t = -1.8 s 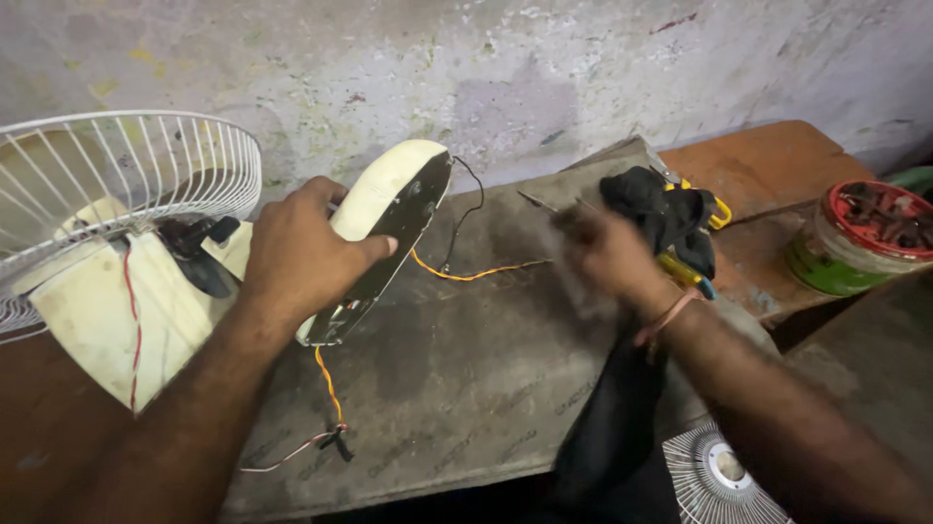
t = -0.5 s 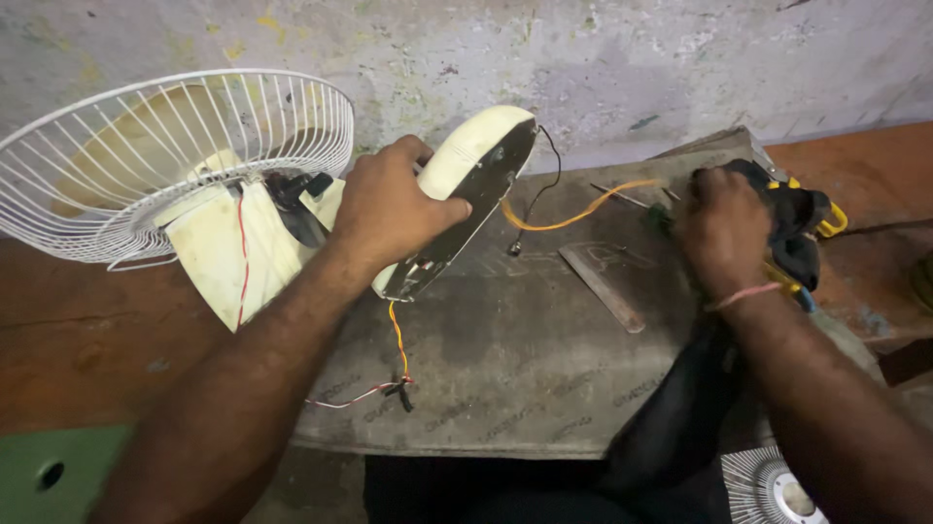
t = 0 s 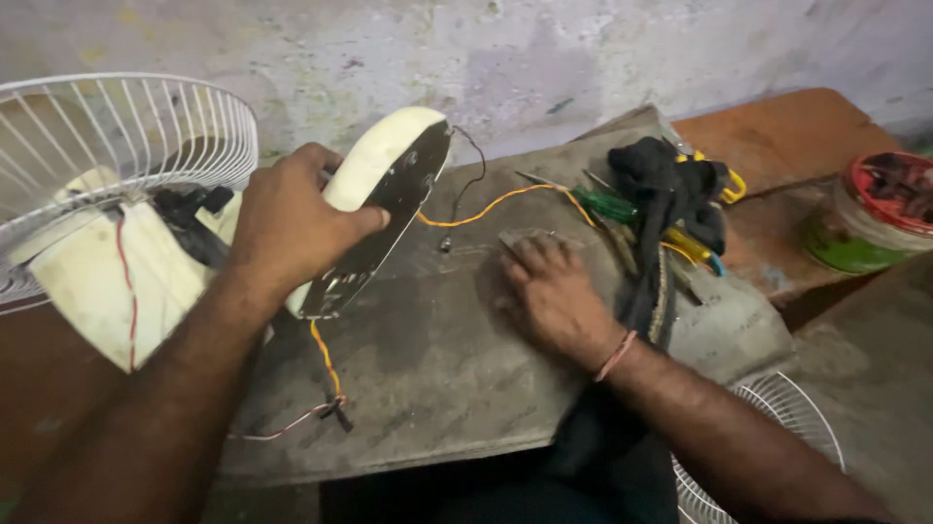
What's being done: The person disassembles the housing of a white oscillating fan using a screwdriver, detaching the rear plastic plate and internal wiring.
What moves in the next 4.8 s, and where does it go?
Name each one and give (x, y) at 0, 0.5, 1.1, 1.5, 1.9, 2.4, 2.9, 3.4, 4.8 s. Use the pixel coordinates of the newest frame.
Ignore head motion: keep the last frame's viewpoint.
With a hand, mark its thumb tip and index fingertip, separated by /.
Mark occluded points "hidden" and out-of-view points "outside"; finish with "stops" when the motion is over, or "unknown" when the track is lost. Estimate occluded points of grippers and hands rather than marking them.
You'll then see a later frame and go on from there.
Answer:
flat metal blade: (509, 243) (523, 272) (548, 299) stops
left hand: (379, 221)/(336, 173) (395, 225)/(356, 183) (396, 228)/(363, 187) (396, 216)/(360, 175) stops
right hand: (502, 306)/(502, 255) (568, 298)/(564, 281) (537, 248)/(541, 237) (384, 319)/(382, 312) (345, 316)/(346, 310) (346, 314)/(348, 309) (342, 310)/(349, 307) (334, 321)/(347, 314) (332, 316)/(344, 312)

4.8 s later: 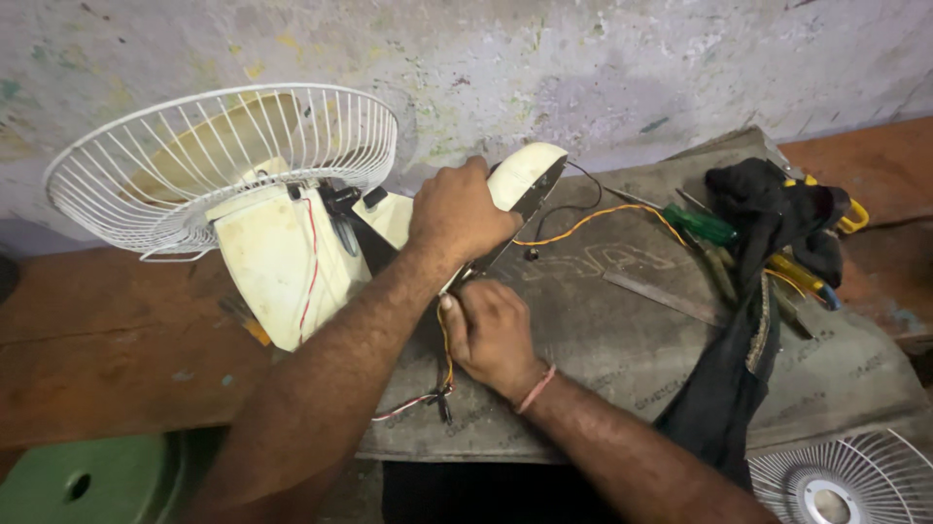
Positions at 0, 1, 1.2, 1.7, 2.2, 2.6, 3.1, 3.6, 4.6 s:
flat metal blade: (662, 300) (644, 278) (644, 277) (649, 236) (599, 193) (578, 215) (575, 226) (567, 233) (590, 246)
left hand: (511, 216)/(480, 182) (511, 232)/(478, 194) (509, 235)/(478, 191) (525, 230)/(510, 173) (532, 226)/(509, 169) (529, 226)/(502, 173) (523, 219)/(499, 179) (524, 221)/(497, 180) (534, 236)/(559, 193)
right hand: (447, 301)/(458, 298) (652, 296)/(646, 277) (652, 287)/(638, 262) (628, 257)/(623, 235) (580, 224)/(562, 193) (562, 244)/(553, 208) (568, 262)/(545, 216) (565, 277)/(553, 235) (572, 221)/(560, 232)

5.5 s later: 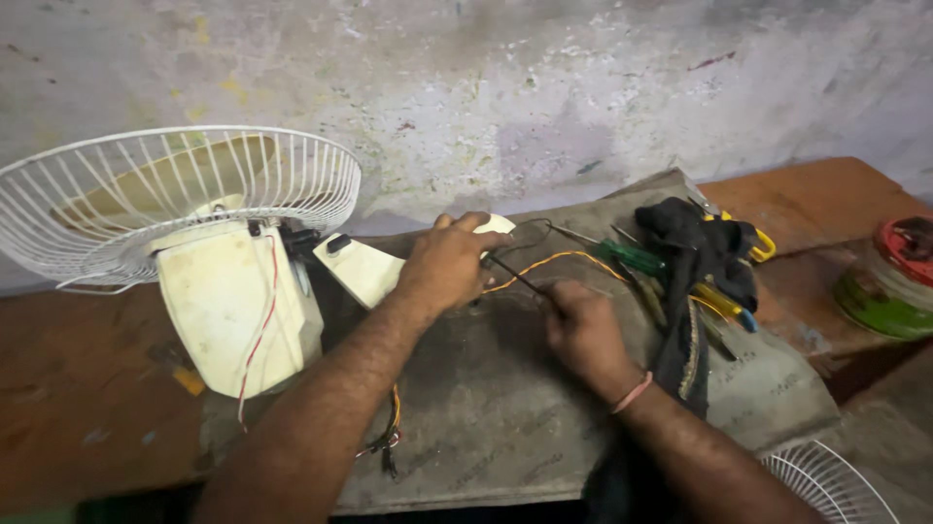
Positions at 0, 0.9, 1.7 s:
right hand: (545, 304)/(543, 295) (536, 288)/(534, 295) (528, 314)/(543, 283)

